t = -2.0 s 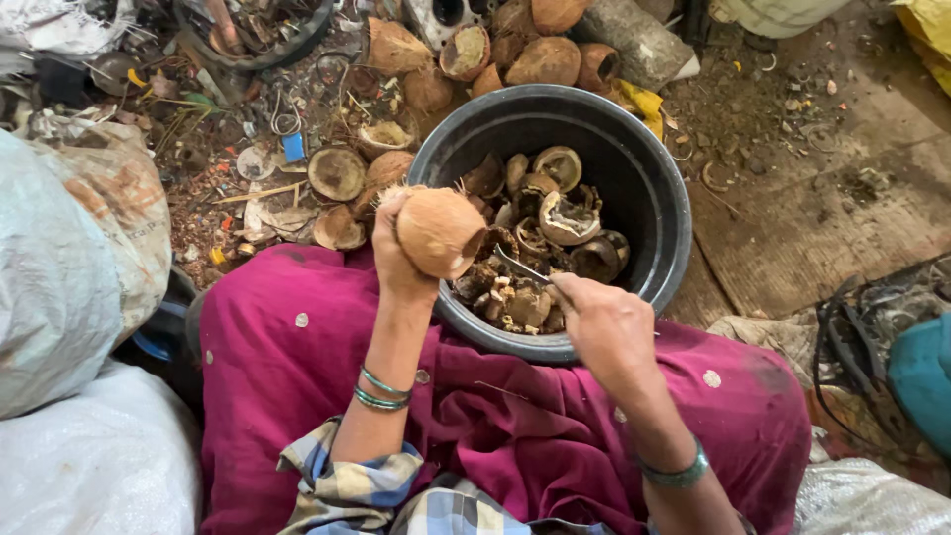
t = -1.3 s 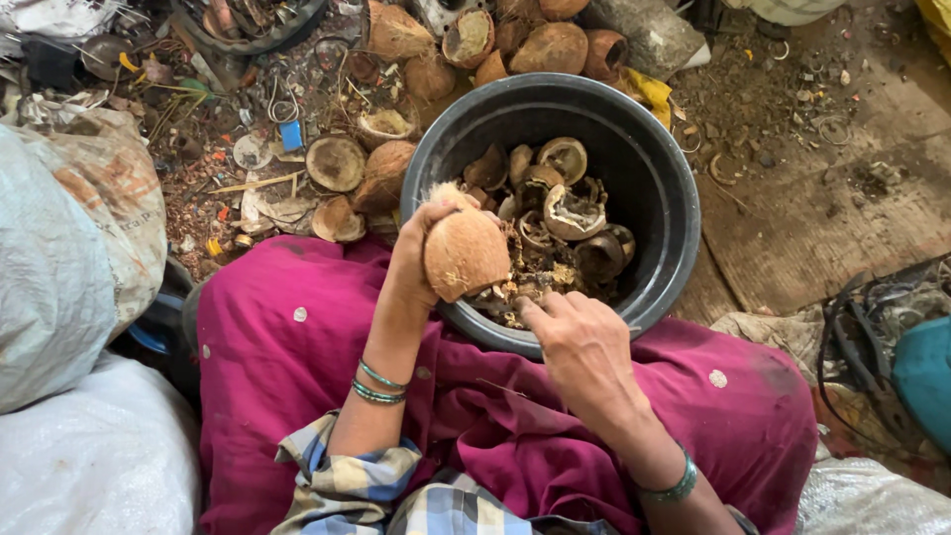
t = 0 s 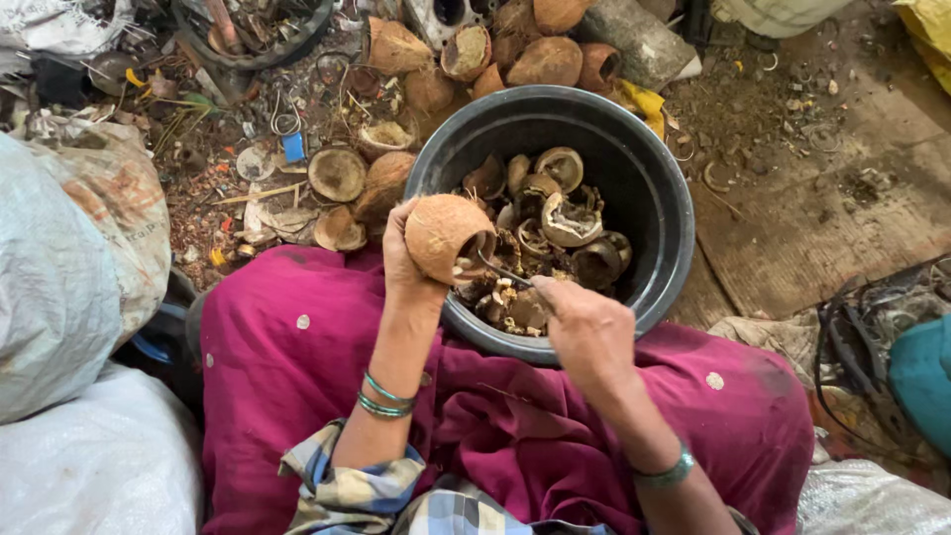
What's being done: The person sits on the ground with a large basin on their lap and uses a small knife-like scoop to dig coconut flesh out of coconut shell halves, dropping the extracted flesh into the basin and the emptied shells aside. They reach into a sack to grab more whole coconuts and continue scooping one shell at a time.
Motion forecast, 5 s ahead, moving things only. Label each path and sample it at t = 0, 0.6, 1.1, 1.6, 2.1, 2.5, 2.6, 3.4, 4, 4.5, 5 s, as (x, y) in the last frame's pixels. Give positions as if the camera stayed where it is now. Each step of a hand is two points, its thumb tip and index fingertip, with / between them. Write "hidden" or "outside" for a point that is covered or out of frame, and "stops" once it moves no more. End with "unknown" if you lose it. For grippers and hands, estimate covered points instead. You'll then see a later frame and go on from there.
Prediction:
brown hollow coconut shell: (449, 238) (456, 262) (471, 258) (457, 218) (453, 203) (500, 222) (481, 228) (470, 233) (484, 235) (489, 240) (472, 243)
small curved metal scoop knife: (519, 278) (502, 317) (504, 306) (506, 269) (523, 250) (549, 274) (555, 270) (545, 252) (552, 249) (551, 248) (539, 251)
left hand: (410, 204)/(435, 198) (435, 212)/(467, 214) (442, 213)/(464, 210) (414, 180)/(433, 176) (407, 164)/(423, 160) (485, 218)/(472, 191) (485, 206)/(471, 185) (428, 203)/(439, 197) (428, 207)/(447, 209) (439, 213)/(455, 209) (423, 211)/(442, 207)
right hand: (549, 300)/(535, 277) (538, 337)/(519, 311) (526, 331)/(513, 313) (521, 293)/(510, 277) (542, 267)/(540, 266) (559, 282)/(562, 281) (571, 280)/(570, 273) (561, 284)/(562, 257) (574, 283)/(574, 252) (565, 284)/(567, 251) (561, 288)/(557, 251)

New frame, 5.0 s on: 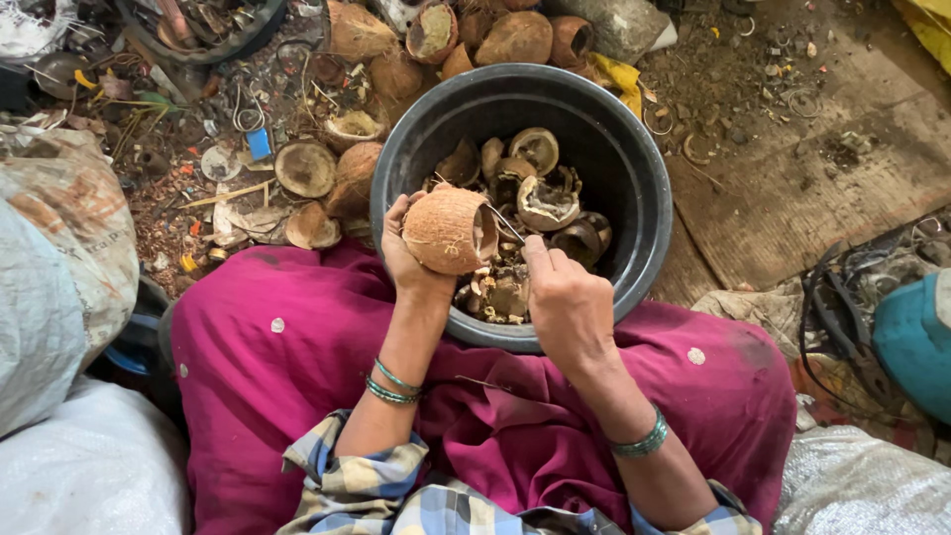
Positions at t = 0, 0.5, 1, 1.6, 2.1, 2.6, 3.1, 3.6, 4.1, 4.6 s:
brown hollow coconut shell: (450, 230) (447, 231) (444, 233) (439, 229) (453, 238) (446, 235) (447, 244) (458, 253) (453, 236) (432, 228)
small curved metal scoop knife: (517, 235) (520, 237) (521, 239) (523, 241) (524, 250) (522, 247) (521, 256) (509, 266) (568, 238) (516, 237)
left hand: (399, 200)/(417, 195) (402, 197)/(418, 195) (409, 195)/(422, 198) (396, 193)/(410, 191) (398, 194)/(426, 202) (392, 192)/(419, 195) (397, 189)/(422, 204) (426, 194)/(444, 206) (429, 201)/(448, 208) (398, 198)/(428, 188)
right hand: (541, 271)/(535, 234) (535, 261)/(532, 242) (552, 264)/(533, 239) (562, 272)/(543, 241) (545, 274)/(539, 258) (545, 274)/(540, 262) (540, 283)/(533, 258) (541, 292)/(519, 260) (587, 253)/(588, 242) (557, 276)/(534, 232)

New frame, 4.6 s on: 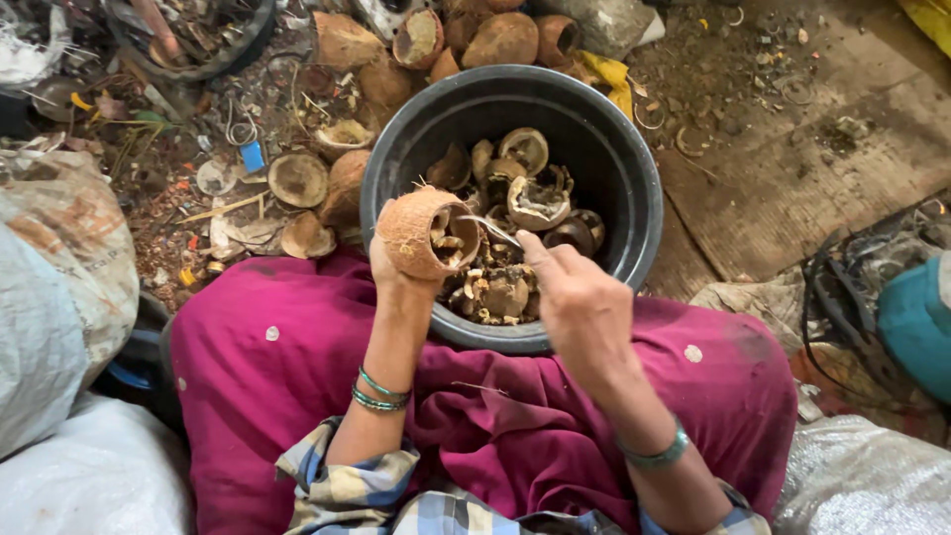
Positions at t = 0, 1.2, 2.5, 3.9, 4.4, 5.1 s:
brown hollow coconut shell: (428, 232) (458, 243) (433, 233) (444, 252) (442, 242) (409, 251)
small curved metal scoop knife: (508, 238) (494, 236) (505, 240) (494, 263) (492, 271) (496, 302)
left hand: (393, 204)/(421, 192) (418, 212)/(452, 197) (398, 185)/(434, 188) (416, 183)/(441, 203) (391, 179)/(425, 196) (374, 182)/(397, 203)
right hand: (550, 274)/(525, 231) (521, 288)/(510, 231) (564, 273)/(526, 231) (537, 281)/(497, 253) (515, 287)/(498, 263) (529, 307)/(511, 294)

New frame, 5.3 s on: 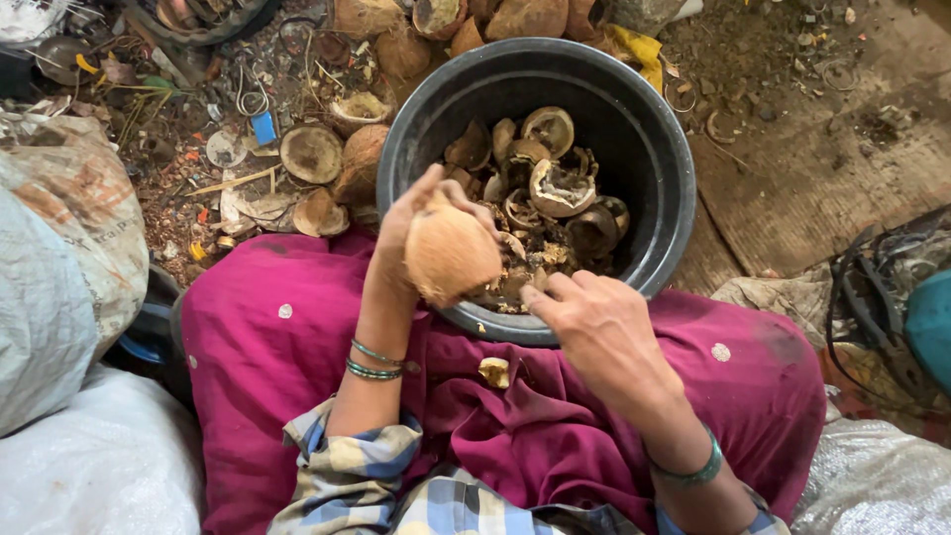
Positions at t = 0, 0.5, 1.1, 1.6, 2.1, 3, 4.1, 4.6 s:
brown hollow coconut shell: (452, 254) (455, 247) (440, 223) (450, 245) (442, 230) (427, 252) (425, 253) (441, 254)
small curved metal scoop knife: (519, 302) (501, 288) (481, 269) (494, 292) (520, 264) (484, 306) (482, 306) (485, 297)
left hand: (433, 169)/(456, 205) (433, 166)/(457, 201) (372, 167)/(421, 178) (416, 172)/(448, 196) (395, 178)/(440, 182) (397, 174)/(420, 199) (393, 175)/(415, 202) (401, 175)/(432, 203)
right hand: (554, 314)/(532, 292) (520, 325)/(509, 283) (520, 290)/(495, 255) (532, 312)/(511, 279) (560, 287)/(530, 258) (525, 319)/(514, 312) (513, 315)/(503, 296) (507, 310)/(506, 299)

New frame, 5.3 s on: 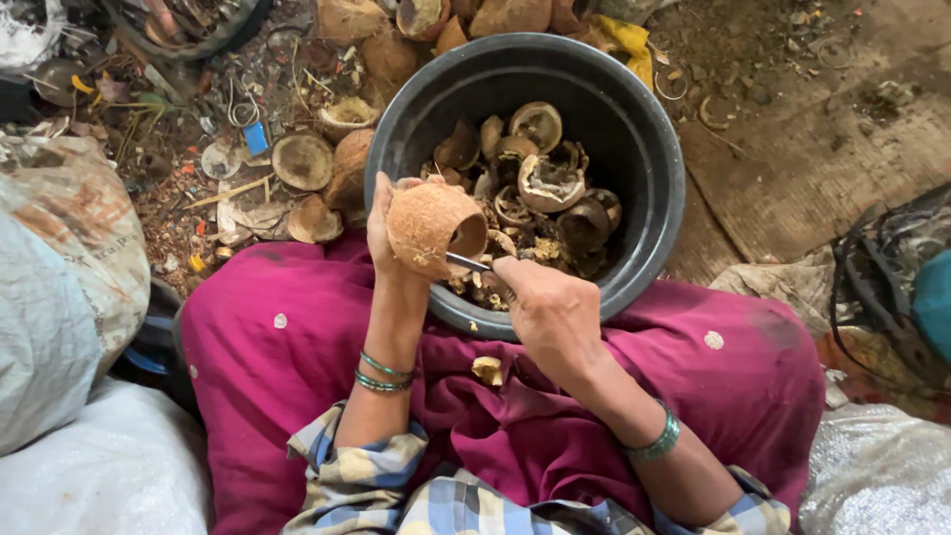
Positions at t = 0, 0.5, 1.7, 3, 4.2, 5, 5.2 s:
brown hollow coconut shell: (437, 229) (461, 235) (441, 208) (442, 222) (455, 230) (444, 216) (415, 222)
small curved metal scoop knife: (477, 266) (509, 266) (495, 251) (546, 240) (500, 265) (484, 250) (484, 247)
left hand: (375, 174)/(416, 178) (412, 173)/(455, 190) (407, 187)/(418, 183) (406, 180)/(416, 175) (414, 192)/(431, 189) (399, 179)/(414, 168) (376, 178)/(395, 174)
right hand: (505, 284)/(496, 275) (527, 290)/(518, 271) (517, 258)/(515, 261) (566, 250)/(581, 258) (518, 283)/(511, 282) (477, 259)/(484, 248) (504, 268)/(525, 275)

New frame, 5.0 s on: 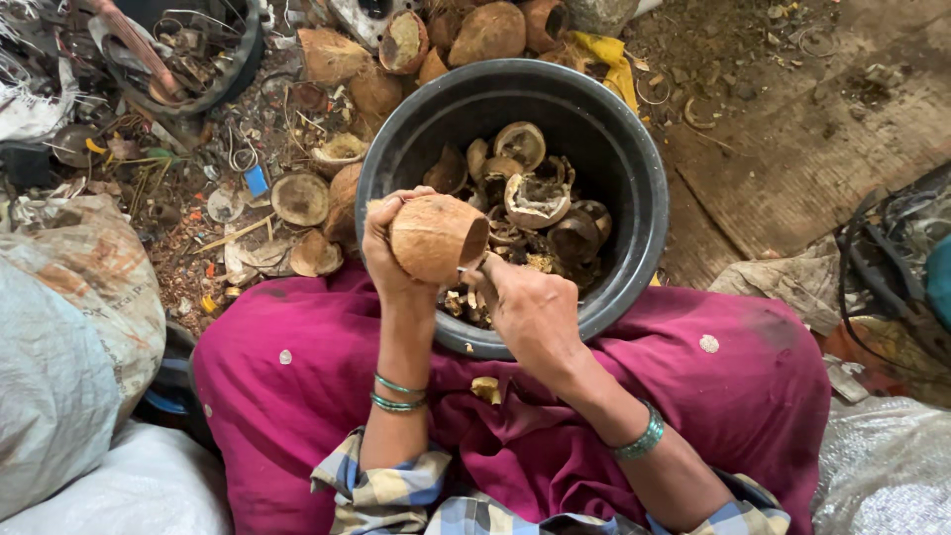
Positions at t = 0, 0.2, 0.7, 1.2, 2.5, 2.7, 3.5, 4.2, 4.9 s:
brown hollow coconut shell: (438, 238) (411, 246) (440, 275) (447, 262) (465, 272) (463, 266) (464, 250) (450, 263) (445, 250)
small curved metal scoop knife: (477, 269) (477, 267) (514, 310) (498, 299) (521, 301) (512, 295) (508, 289) (501, 301) (504, 286)
left hand: (391, 206)/(405, 195) (370, 207)/(387, 202) (411, 230)/(433, 230) (423, 210)/(439, 215) (456, 217)/(470, 224) (450, 212)/(461, 222) (427, 196)/(463, 202) (407, 204)/(422, 219) (388, 203)/(413, 214)
right hand: (471, 279)/(478, 267) (498, 285)/(520, 291) (534, 330)/(525, 319) (515, 321)/(508, 294) (534, 318)/(532, 310) (529, 313)/(525, 302) (535, 308)/(528, 297) (525, 324)/(517, 313) (523, 307)/(513, 300)

